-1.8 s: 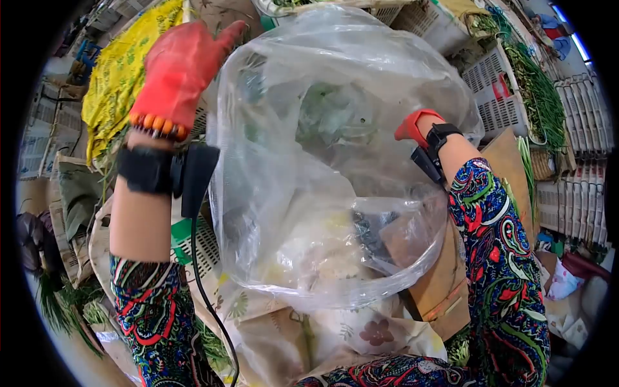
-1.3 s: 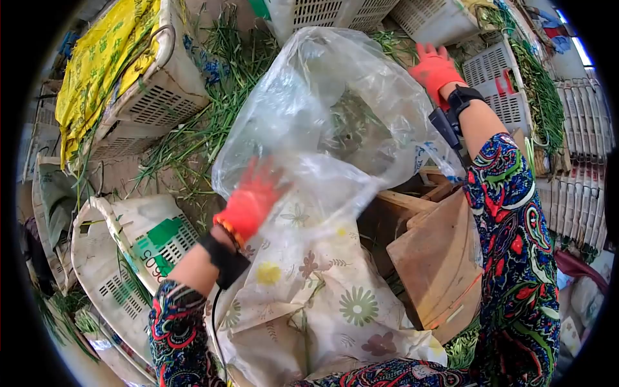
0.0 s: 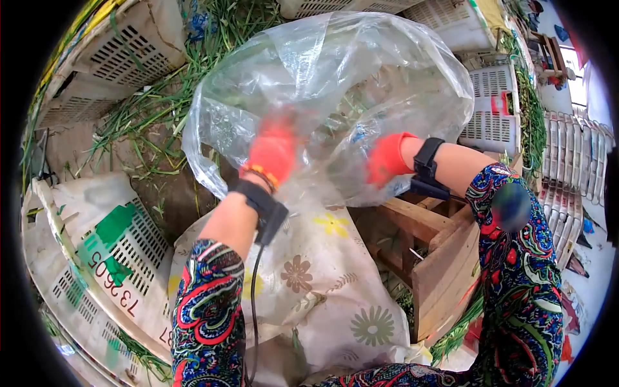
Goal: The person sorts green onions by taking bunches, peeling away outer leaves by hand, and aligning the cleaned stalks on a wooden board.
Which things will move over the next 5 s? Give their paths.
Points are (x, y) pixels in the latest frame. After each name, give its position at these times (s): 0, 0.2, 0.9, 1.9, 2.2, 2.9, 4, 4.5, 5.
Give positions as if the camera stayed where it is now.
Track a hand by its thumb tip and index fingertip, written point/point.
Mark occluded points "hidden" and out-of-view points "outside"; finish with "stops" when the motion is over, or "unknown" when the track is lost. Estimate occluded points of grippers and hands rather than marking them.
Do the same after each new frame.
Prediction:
clear plastic bag: (329, 106) (321, 109) (326, 128) (332, 60) stops
bunch of green onions: hidden hidden hidden hidden hidden hidden (112, 271) (109, 254) (99, 249)
left hand: (292, 142)/(299, 119) (240, 118)/(229, 96) (231, 105)/(238, 86) (289, 176)/(305, 167) (219, 375)/(225, 346) outside (117, 246)/(76, 245) (109, 226)/(77, 235) (103, 243)/(84, 246)
right hand: (379, 187)/(369, 174) (434, 177)/(437, 170) (418, 173)/(425, 168) (393, 104)/(387, 100) (510, 172)/(495, 147) (513, 326)/(509, 302) (129, 281)/(118, 262) (136, 303)/(119, 289) (132, 299)/(114, 288)

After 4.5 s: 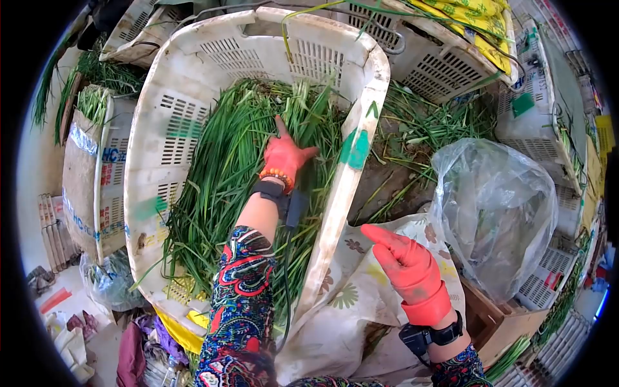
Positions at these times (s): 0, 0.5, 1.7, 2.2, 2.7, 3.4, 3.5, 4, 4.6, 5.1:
bunch of green onions: (288, 164) (280, 150) (175, 295) hidden hidden outside outside (409, 361) (384, 279) (436, 309)
left hand: (317, 153)/(274, 116) (295, 154)/(265, 128) (233, 285)/(210, 245) unknown
right hand: (378, 254)/(371, 233) (379, 249)/(372, 229) (157, 284)/(136, 205) unknown

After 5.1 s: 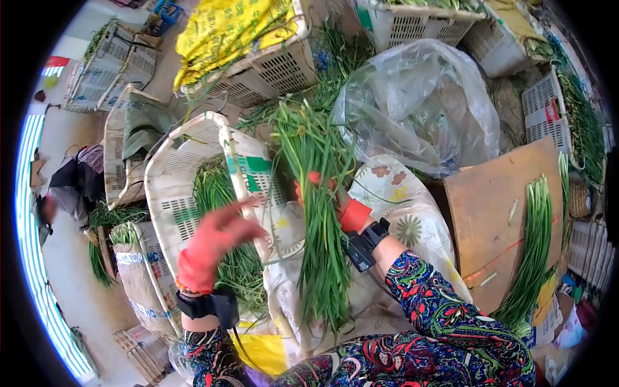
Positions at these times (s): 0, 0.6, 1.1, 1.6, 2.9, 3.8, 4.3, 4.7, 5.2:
bunch of green onions: (319, 208) (233, 250) (287, 306) (287, 283) (287, 287) (283, 296) (286, 287) (284, 288) (281, 289)
left hand: (255, 223)/(258, 197) (271, 345)/(259, 325) (279, 367)/(276, 360) (279, 356)/(278, 351) (278, 357)/(275, 350) (281, 359)/(277, 348) (283, 356)/(282, 348) (286, 356)/(285, 354) (286, 355)/(287, 359)
right hand: (315, 175)/(301, 184) (280, 314)/(240, 287) (342, 240)/(325, 239) (400, 105)/(382, 104) (398, 185)/(403, 173) (296, 264)/(298, 256) (391, 173)/(379, 148) (317, 264)/(312, 263) (332, 329)/(335, 308)

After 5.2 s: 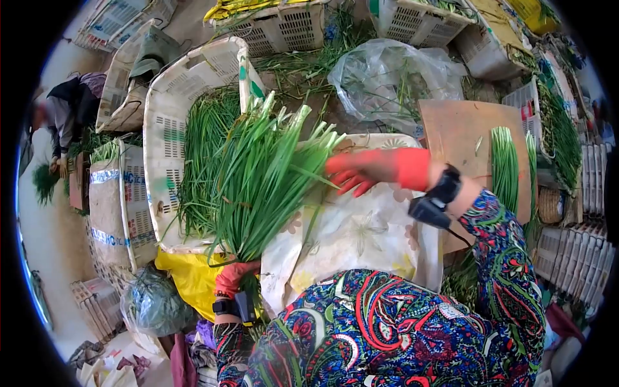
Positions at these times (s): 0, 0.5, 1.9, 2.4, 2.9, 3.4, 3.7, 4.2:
left hand: (256, 265)/(255, 273) (256, 266)/(258, 265) (254, 269)/(248, 263) (262, 263)/(261, 270) (260, 264)/(263, 269) (260, 262)/(260, 271) (258, 267)/(265, 265) (253, 253)/(254, 251)
right hand: (333, 162)/(328, 172) (407, 41)/(395, 34) (321, 136)/(315, 134) (366, 161)/(347, 125) (352, 115)/(348, 109) (325, 179)/(317, 157) (331, 162)/(327, 158) (310, 123)/(303, 99)

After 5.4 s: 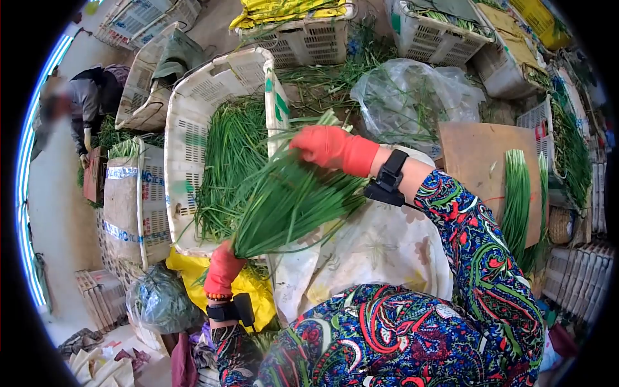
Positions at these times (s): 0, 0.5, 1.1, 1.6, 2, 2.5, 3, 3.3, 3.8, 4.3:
bunch of green onions: (295, 198) (305, 189) (309, 202) (305, 206) (311, 199) (314, 191) (317, 190) (316, 190) (315, 216) (312, 200)
left hand: (245, 252)/(241, 233) (256, 251)/(249, 227) (242, 254)/(250, 224) (241, 251)/(246, 219) (246, 254)/(249, 225) (261, 255)/(253, 228) (263, 253)/(257, 227) (263, 254)/(255, 227) (255, 258)/(258, 230) (248, 247)/(245, 224)
right hand: (304, 153)/(291, 145) (340, 67)/(334, 62) (338, 169)/(333, 125) (317, 142)/(319, 135) (346, 92)/(341, 103) (407, 78)/(413, 62) (361, 125)/(358, 123) (444, 58)/(441, 49) (328, 188)/(322, 178) (329, 121)/(334, 128)

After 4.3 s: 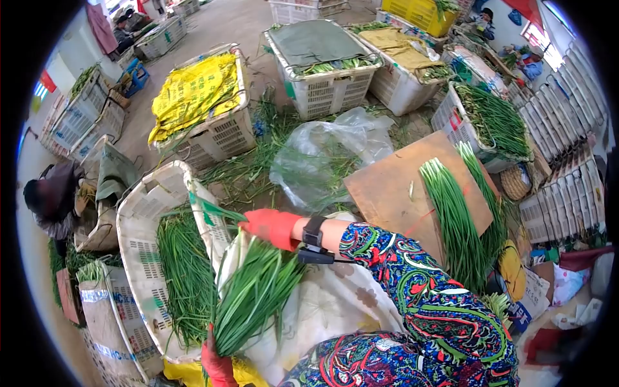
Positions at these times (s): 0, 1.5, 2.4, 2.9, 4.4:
left hand: (221, 343)/(210, 326) (219, 349)/(213, 336) (243, 340)/(226, 316) (237, 347)/(227, 337) (241, 353)/(225, 340)
right hand: (241, 225)/(249, 227) (231, 104)/(233, 111) (249, 232)/(258, 236) (261, 154)/(261, 154) (249, 262)/(263, 267)

